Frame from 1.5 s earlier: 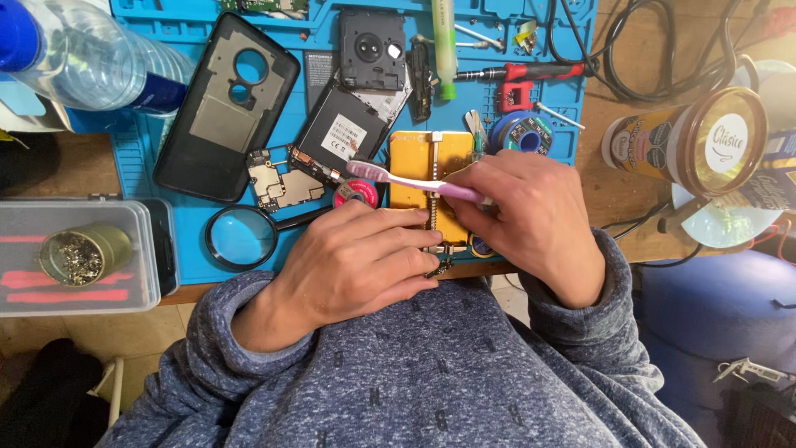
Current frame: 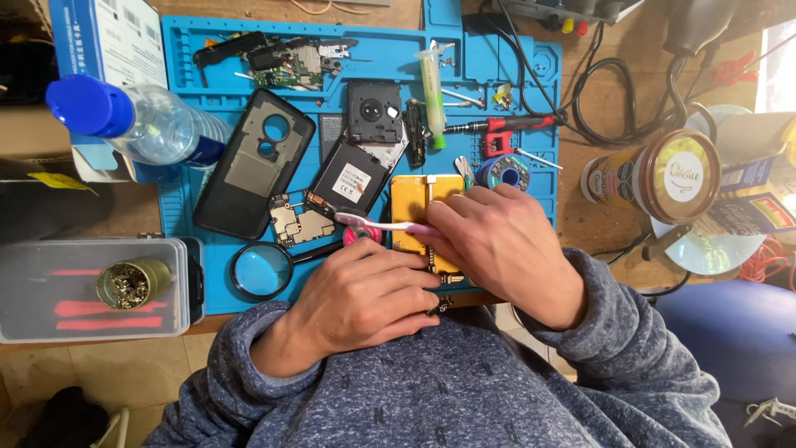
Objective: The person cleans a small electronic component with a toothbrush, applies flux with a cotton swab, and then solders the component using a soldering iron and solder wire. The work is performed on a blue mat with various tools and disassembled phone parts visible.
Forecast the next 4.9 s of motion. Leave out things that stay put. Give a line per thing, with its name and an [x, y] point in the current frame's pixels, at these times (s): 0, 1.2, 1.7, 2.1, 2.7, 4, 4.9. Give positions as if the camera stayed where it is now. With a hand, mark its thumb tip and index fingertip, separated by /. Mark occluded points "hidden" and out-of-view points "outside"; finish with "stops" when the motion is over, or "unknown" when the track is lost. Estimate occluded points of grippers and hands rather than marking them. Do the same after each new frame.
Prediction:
pink and white toothbrush: [410, 227] [434, 228] [438, 252] [436, 247] [469, 250] [494, 277] [482, 260]
small circuit board: [440, 305] [440, 306] [439, 301] [436, 301] [436, 280] [436, 275] [452, 287]
left hand: [443, 316]/[433, 302] [440, 317]/[438, 303] [438, 310]/[440, 300] [432, 308]/[436, 301] [432, 291]/[429, 279] [441, 278]/[431, 265] [449, 300]/[443, 273]
right hand: [410, 230]/[451, 230] [441, 237]/[442, 223] [432, 265]/[444, 246] [429, 253]/[430, 221] [454, 271]/[455, 245] [469, 272]/[468, 270] [474, 281]/[479, 285]

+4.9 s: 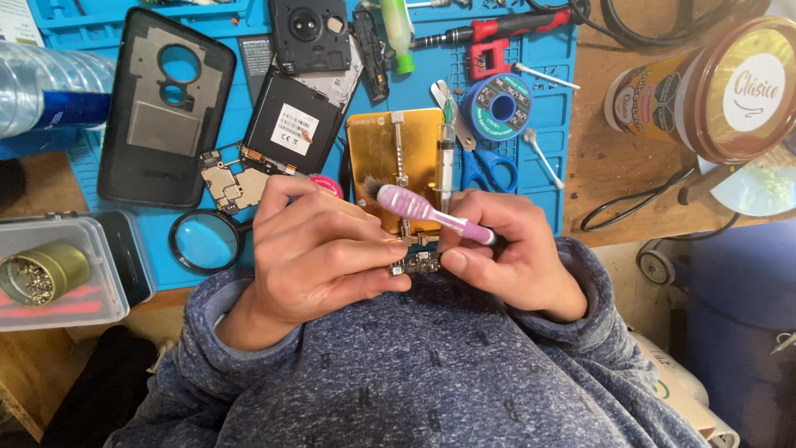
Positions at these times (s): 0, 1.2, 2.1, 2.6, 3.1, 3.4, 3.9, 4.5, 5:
pink and white toothbrush: [458, 225] [464, 228] [429, 260] [426, 213] [458, 218] [466, 219] [473, 226] [490, 230] [485, 242]
small circuit board: [417, 263] [412, 275] [404, 290] [397, 250] [401, 266] [404, 269] [406, 272] [413, 272] [414, 273]
left hand: [407, 282]/[402, 248] [405, 295]/[389, 264] [395, 302]/[393, 273] [386, 275]/[382, 250] [381, 284]/[383, 260] [384, 282]/[386, 257] [383, 286]/[382, 262] [394, 285]/[390, 266] [397, 282]/[390, 266]
right hand: [445, 253]/[455, 254] [445, 267]/[453, 261] [420, 294]/[437, 286] [399, 252]/[437, 256] [442, 258]/[436, 251] [442, 266]/[439, 264] [452, 262]/[448, 186] [453, 259]/[446, 242] [427, 295]/[444, 254]

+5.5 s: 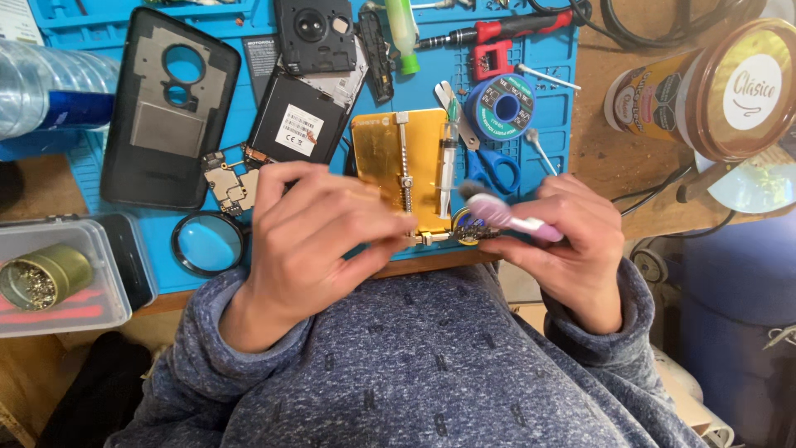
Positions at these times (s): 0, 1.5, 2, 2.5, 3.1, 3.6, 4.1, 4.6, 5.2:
pink and white toothbrush: [527, 227] [446, 228] [436, 223] [431, 224] [411, 230] [448, 235] [541, 246] [456, 263] [456, 249]
small circuit board: [474, 231] [411, 239] [410, 237] [407, 239] hidden hidden [408, 238] [410, 237] [416, 238]
left hand: [413, 226]/[408, 222] [400, 203]/[425, 187] [398, 197]/[426, 186] [390, 201]/[425, 183] [393, 199]/[427, 168] [403, 197]/[426, 191] [411, 238]/[386, 230] [408, 227]/[389, 224] [416, 230]/[376, 230]
right hand: [478, 242]/[504, 219] [425, 234]/[450, 231] [430, 228]/[438, 229] [426, 224]/[434, 228] [416, 221]/[433, 232] [447, 214]/[435, 204] [515, 232]/[532, 247] [432, 239]/[436, 226] [431, 241]/[432, 225]

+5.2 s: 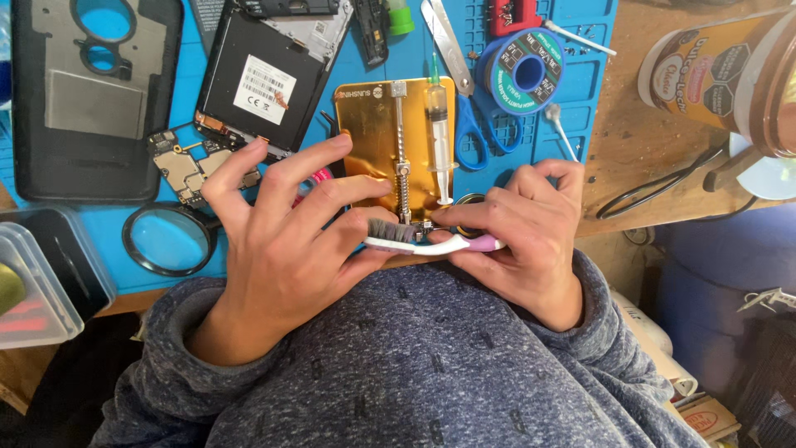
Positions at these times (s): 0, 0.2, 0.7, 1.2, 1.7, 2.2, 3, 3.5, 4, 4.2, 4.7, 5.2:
pink and white toothbrush: [460, 244] [460, 243] [464, 234] [569, 187] [520, 169] [502, 156] [505, 157] [504, 157] [509, 155] [514, 149] [516, 155] hidden
green-capped flux tube: [397, 7] [397, 7] [397, 7] [397, 7] [397, 7] [397, 7] [397, 7] [397, 7] [397, 7] [397, 7] [397, 7] outside
left hand: [416, 227]/[369, 225] [417, 228]/[370, 224] [426, 236]/[362, 218] [408, 228]/[378, 226] [404, 232]/[378, 224] [396, 218]/[368, 240] [394, 219]/[370, 248] [396, 217]/[373, 230] [398, 219]/[360, 247] [391, 219]/[359, 240] [394, 239]/[354, 248] [401, 255]/[360, 259]
right hand: [432, 235]/[433, 214] [432, 230]/[435, 216] [443, 232]/[445, 197] [570, 218]/[576, 204] [522, 190]/[534, 181] [507, 174]/[525, 170] [505, 172]/[519, 166] [505, 175]/[518, 167] [523, 166]/[532, 173] [533, 168]/[540, 182] [503, 180]/[517, 168] [392, 38]/[441, 14]

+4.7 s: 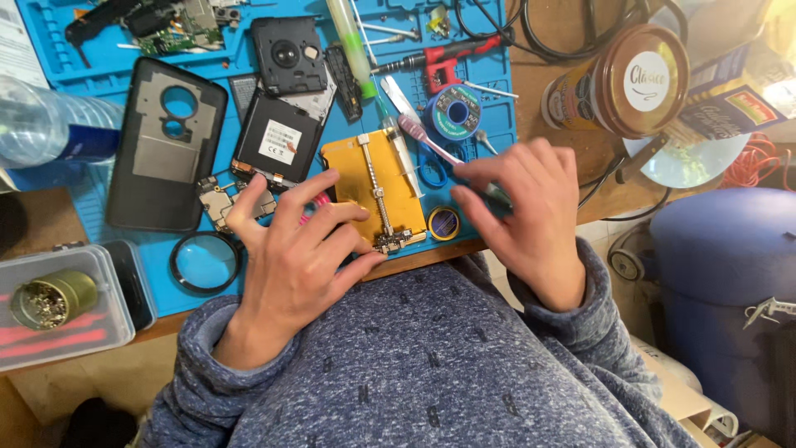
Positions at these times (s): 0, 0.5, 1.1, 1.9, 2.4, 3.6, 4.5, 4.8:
green-capped flux tube: [350, 42] [345, 37] [332, 58] [389, 232] [374, 212] [371, 238] stops
left hand: [382, 246]/[350, 251] [387, 248]/[355, 255] [383, 241]/[363, 248] [377, 263]/[363, 228] [363, 247]/[361, 219] [376, 259]/[362, 219] [369, 273]/[352, 232] [371, 268]/[352, 233]
right hand: [453, 184]/[461, 175] [364, 104]/[392, 84] [384, 96]/[405, 87] [448, 220]/[438, 197] [424, 207]/[422, 188] [437, 230]/[429, 206] [438, 240]/[440, 214] [438, 239]/[439, 216]

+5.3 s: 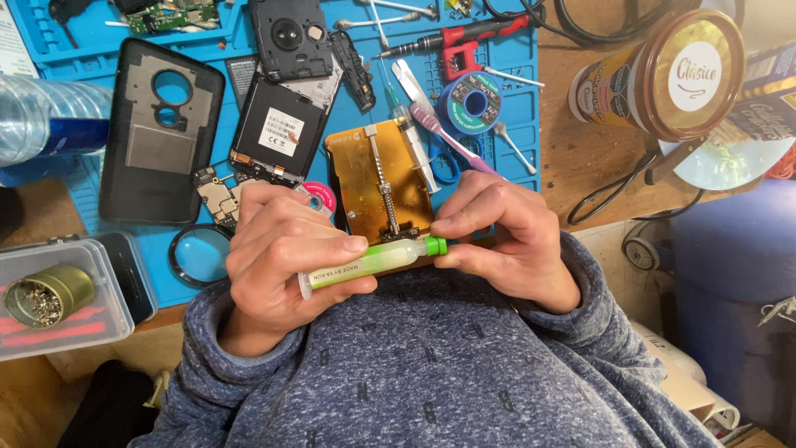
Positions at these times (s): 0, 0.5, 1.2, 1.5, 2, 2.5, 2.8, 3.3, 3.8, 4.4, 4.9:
green-capped flux tube: [371, 261] [367, 248] [360, 244] [365, 245] [370, 249] [369, 249] [351, 250] [336, 253] [333, 255] [340, 255] [348, 259]
white cotton swab: [514, 77] [514, 77] [514, 77] [514, 77] [505, 72] [510, 72] [514, 122] [512, 211] [468, 226] [468, 220] [467, 216]
left hand: [373, 278]/[355, 243] [376, 261]/[350, 244] [367, 262]/[344, 240] [373, 260]/[353, 240] [377, 263]/[364, 245] [378, 265]/[362, 242] [358, 268]/[338, 239] [336, 274]/[315, 237] [339, 277]/[312, 236] [345, 276]/[321, 237] [349, 283]/[337, 243]
right hand: [439, 260]/[444, 229] [578, 203]/[600, 209] [510, 150]/[520, 151] [522, 116]/[530, 88] [500, 75]/[511, 66] [499, 75]/[513, 71] [517, 126]/[528, 121] [512, 221]/[530, 203] [467, 229]/[476, 196] [482, 208]/[468, 231] [468, 225]/[466, 219]

